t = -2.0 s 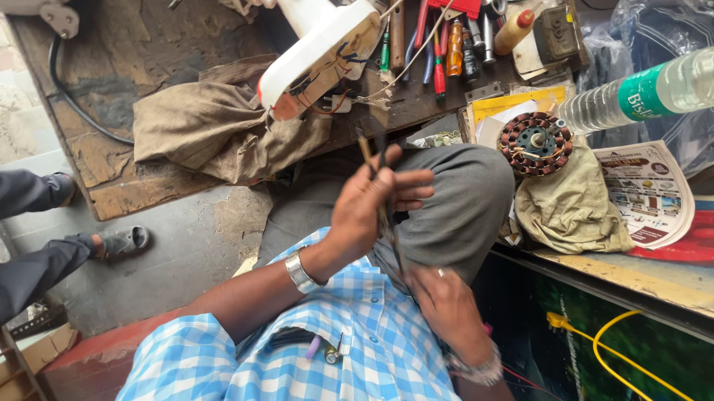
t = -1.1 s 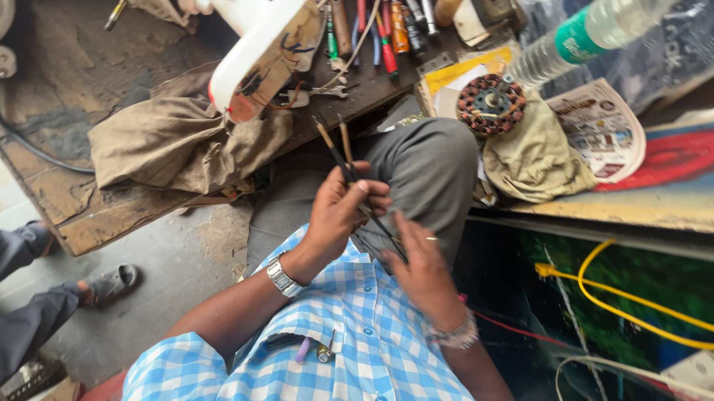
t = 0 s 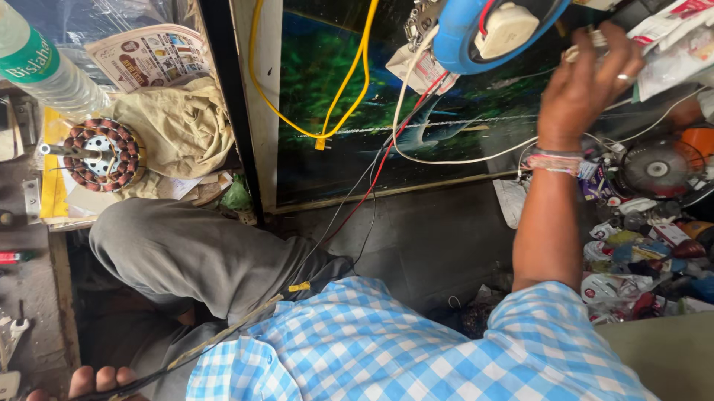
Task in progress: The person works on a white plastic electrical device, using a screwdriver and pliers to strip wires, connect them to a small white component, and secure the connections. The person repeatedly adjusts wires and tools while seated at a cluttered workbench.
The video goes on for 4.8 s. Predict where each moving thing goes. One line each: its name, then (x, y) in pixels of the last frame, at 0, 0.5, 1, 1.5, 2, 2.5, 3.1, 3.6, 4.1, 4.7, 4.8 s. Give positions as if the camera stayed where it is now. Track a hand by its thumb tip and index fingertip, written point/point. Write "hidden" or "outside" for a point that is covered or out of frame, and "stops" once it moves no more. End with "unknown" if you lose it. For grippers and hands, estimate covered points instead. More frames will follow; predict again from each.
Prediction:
left hand: (33, 399)/(43, 368) outside/(82, 398) outside outside outside outside outside outside outside outside outside
right hand: (567, 58)/(580, 30) outside unknown

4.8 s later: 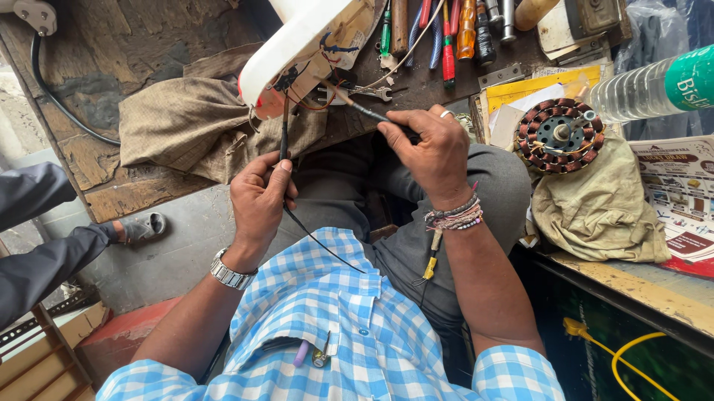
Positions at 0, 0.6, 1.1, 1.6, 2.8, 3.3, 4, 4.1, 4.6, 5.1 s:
black test probe with yellow-taped lead: (365, 110) (354, 119) (336, 119) (336, 118) (340, 120) (347, 112) (343, 119) (345, 116) stops
right hand: (380, 127)/(391, 114) (371, 136)/(381, 123) (356, 137)/(366, 124) (354, 137)/(364, 123) (357, 139)/(367, 127) (366, 129)/(375, 116) stops

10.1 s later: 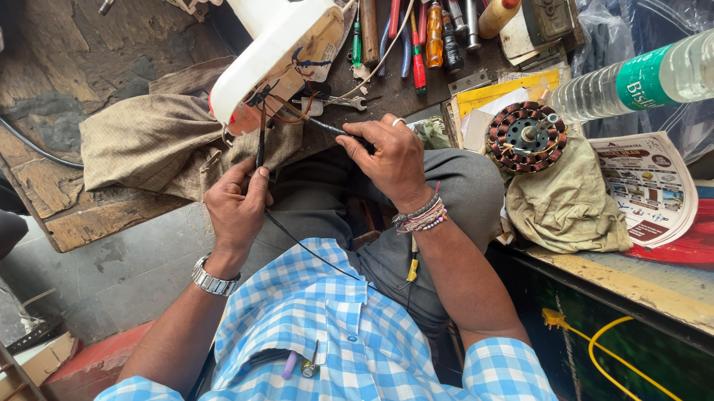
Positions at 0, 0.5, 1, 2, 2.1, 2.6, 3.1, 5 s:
black test probe with thin black lead: (261, 144) (261, 143) (252, 147) (250, 149) (250, 149) (249, 151) (274, 164) (517, 159)
black test probe with yellow-taped lead: (322, 125) (322, 124) (321, 123) (314, 133) (315, 133) (322, 128) (334, 137) hidden
left hand: (264, 170)/(262, 162) (263, 170)/(262, 162) (257, 175)/(254, 164) (254, 175)/(252, 164) (254, 176)/(253, 165) (253, 170)/(251, 159) (279, 187)/(278, 179) (515, 143)/(515, 147)
right hand: (339, 141)/(348, 128) (338, 141)/(349, 128) (338, 140)/(347, 126) (333, 149)/(343, 137) (333, 148)/(342, 137) (336, 141)/(345, 129) (356, 154)/(361, 137) outside

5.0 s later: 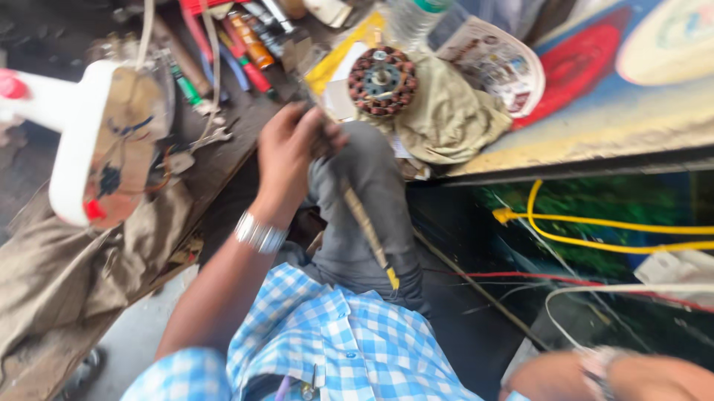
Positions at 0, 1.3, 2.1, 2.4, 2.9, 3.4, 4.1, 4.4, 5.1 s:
white plastic table fan body: (98, 139) (98, 139) (88, 160) (94, 162) (97, 162) (99, 164) (104, 166) (104, 165) (100, 172)
black test probe with thin black lead: (312, 125) (221, 130) stops
small white cylindrical capacitor: hidden hidden hidden hidden (161, 221) (166, 222) (169, 172) (169, 168) hidden
left hand: (314, 110)/(322, 112) (98, 223)/(76, 211) (90, 206)/(75, 206) (104, 204)/(89, 205) (113, 203)/(99, 214) (102, 214)/(95, 226) (116, 209)/(104, 226) (133, 217)/(110, 225) (95, 242)/(93, 233)
right hand: (670, 313)/outside (109, 177)/(108, 167) (121, 185)/(124, 169) (136, 193)/(149, 180) (132, 202)/(135, 198) (144, 212)/(166, 214) (173, 172)/(179, 168) (169, 168)/(176, 164) (165, 164)/(175, 163)

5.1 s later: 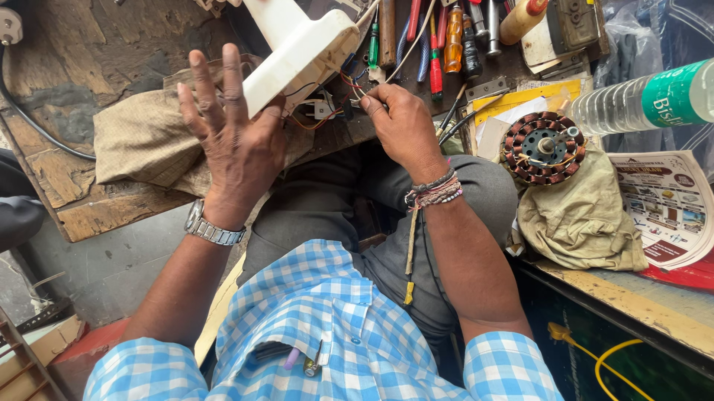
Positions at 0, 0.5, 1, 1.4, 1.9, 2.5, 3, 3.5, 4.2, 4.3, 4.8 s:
white plastic table fan body: (299, 61) (299, 62) (298, 62) (296, 63) (297, 65) (294, 66) (293, 68) (288, 77) (279, 75) stops
small white cylindrical capacitor: hidden hidden (376, 108) (376, 108) (376, 108) (376, 108) (376, 108) (376, 108) (356, 112) (350, 116) (350, 117)
left hand: (274, 118)/(275, 109) (270, 118)/(271, 128) (280, 128)/(278, 129) (292, 139)/(297, 133) (283, 130)/(276, 130) (286, 137)/(286, 127) (294, 139)/(296, 138) (316, 161)/(318, 135) (343, 81)/(341, 78) (339, 82)/(340, 80) (342, 85)/(344, 86)
right hand: (366, 99)/(369, 102) (367, 95)/(370, 99) (308, 138)/(316, 110) (295, 163)/(309, 160) (303, 152)/(308, 145) (302, 141)/(303, 132) (308, 144)/(311, 140) (383, 83)/(381, 60) (352, 66)/(349, 67) (352, 65)/(353, 63) (354, 74)/(360, 70)

